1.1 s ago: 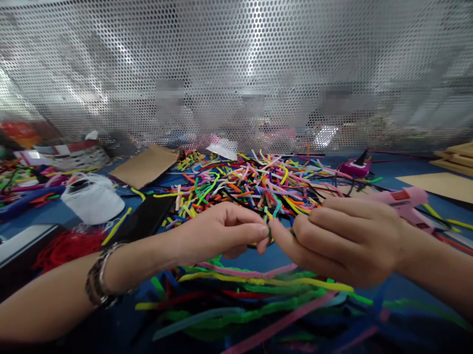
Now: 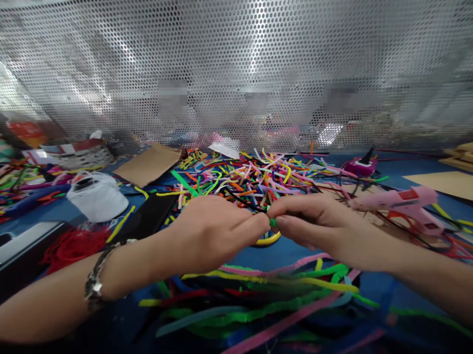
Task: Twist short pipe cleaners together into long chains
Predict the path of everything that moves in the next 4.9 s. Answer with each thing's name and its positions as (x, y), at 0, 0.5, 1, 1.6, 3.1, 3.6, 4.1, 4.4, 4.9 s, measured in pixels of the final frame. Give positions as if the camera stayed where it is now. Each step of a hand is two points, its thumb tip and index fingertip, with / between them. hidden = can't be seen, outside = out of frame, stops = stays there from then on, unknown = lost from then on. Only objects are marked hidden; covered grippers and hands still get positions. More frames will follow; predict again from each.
green pipe cleaner chain: (272, 223) (268, 223) (274, 236) (273, 230) (270, 227) (273, 248) (268, 239) (274, 238) (277, 245)
left hand: (261, 229)/(252, 234) (268, 228)/(257, 249) (262, 241)/(260, 234) (269, 234)/(255, 256) (265, 234)/(248, 255) (257, 241)/(258, 234) (270, 233)/(262, 273) (271, 246)/(263, 265) (261, 247)/(264, 239)
right hand: (272, 221)/(270, 237) (287, 226)/(272, 226) (271, 220)/(286, 248) (280, 232)/(289, 246) (282, 230)/(285, 239) (274, 240)/(285, 265) (295, 244)/(273, 237) (289, 255)/(278, 244) (278, 238)/(298, 259)

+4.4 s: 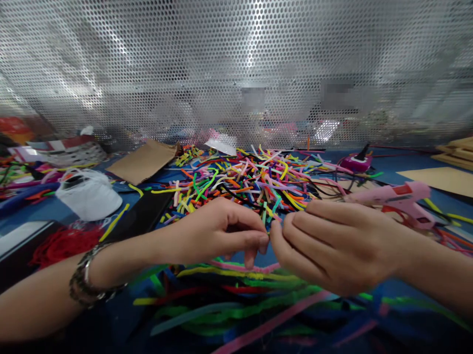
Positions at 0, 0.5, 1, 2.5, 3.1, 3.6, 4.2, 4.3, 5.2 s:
green pipe cleaner chain: (269, 234) (272, 241) (244, 158) (317, 182) (261, 189) (261, 205) (277, 208) stops
short green pipe cleaner: hidden hidden hidden (198, 142) (245, 189) (255, 208) (263, 206) (268, 212) (276, 209)
left hand: (267, 242)/(258, 261) (255, 244)/(259, 235) (202, 165)/(193, 176) (187, 127)/(190, 135) (244, 195)/(238, 203) (263, 203)/(252, 216) (271, 211)/(246, 226) (274, 220)/(247, 233) (269, 226)/(254, 244)
right hand: (284, 251)/(273, 240) (273, 234)/(293, 254) (287, 158)/(296, 170) (319, 132)/(306, 136) (278, 194)/(266, 189) (277, 205)/(270, 207) (285, 214)/(266, 211) (293, 225)/(269, 219) (284, 217)/(292, 233)

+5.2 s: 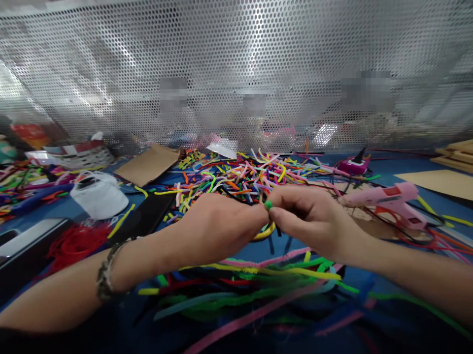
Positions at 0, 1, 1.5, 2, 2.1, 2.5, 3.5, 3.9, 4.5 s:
green pipe cleaner chain: (268, 206) (269, 217) (272, 223) (276, 240) (278, 241) (273, 217) (274, 227) (269, 214) (267, 218)
short green pipe cleaner: (266, 206) (268, 217) (270, 223) (272, 238) (274, 238) (271, 217) (272, 227) (267, 214) (265, 218)
left hand: (259, 220)/(247, 237) (261, 230)/(245, 241) (264, 225)/(242, 244) (269, 240)/(239, 263) (270, 241)/(243, 264) (263, 222)/(245, 244) (260, 221)/(253, 228) (263, 219)/(244, 239) (261, 223)/(238, 239)
right hand: (273, 212)/(280, 227) (269, 221)/(298, 251) (280, 223)/(278, 241) (291, 237)/(299, 256) (284, 237)/(299, 258) (281, 217)/(275, 221) (273, 213)/(294, 236) (280, 216)/(282, 229) (281, 220)/(282, 228)

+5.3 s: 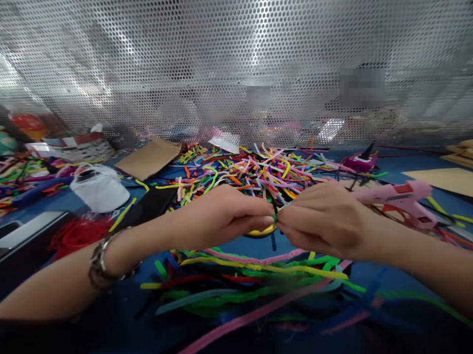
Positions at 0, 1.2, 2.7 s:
green pipe cleaner chain: (276, 218) (272, 204) (273, 216)
short green pipe cleaner: (274, 218) (270, 204) (270, 216)
left hand: (270, 221)/(250, 236) (270, 205)/(250, 230) (262, 213)/(247, 225)
right hand: (282, 222)/(301, 240) (286, 209)/(282, 214) (280, 216)/(301, 235)

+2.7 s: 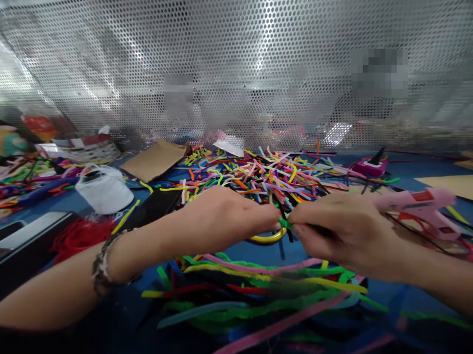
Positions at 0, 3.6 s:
green pipe cleaner chain: (285, 223) (293, 269)
left hand: (275, 219)/(256, 232) outside/(284, 274)

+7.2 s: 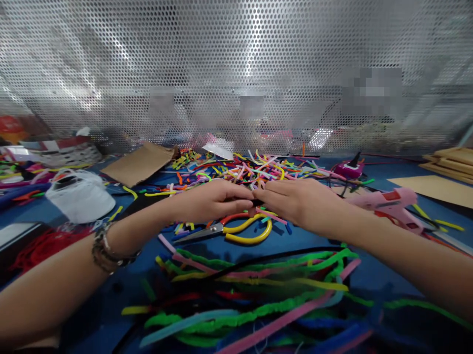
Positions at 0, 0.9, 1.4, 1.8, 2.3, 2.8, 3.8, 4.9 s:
short black pipe cleaner: (248, 201) (253, 208) (264, 200) (272, 209) (278, 248) (275, 227) (261, 211) (273, 225)
short black pipe cleaner: (259, 203) (264, 216) (271, 206) (278, 213) (288, 265) (286, 227) (267, 216) (278, 229)
left hand: (255, 206)/(244, 220) (265, 212)/(249, 233) (258, 206)/(243, 220) (270, 213)/(260, 240) (280, 259)/(252, 280) (268, 235)/(250, 255) (262, 216)/(237, 233) (268, 228)/(245, 250)
right hand: (267, 200)/(257, 200) (276, 211)/(263, 212) (271, 199)/(277, 220) (286, 207)/(274, 214) (301, 251)/(308, 267) (289, 233)/(289, 241) (281, 221)/(277, 229) (283, 232)/(290, 245)

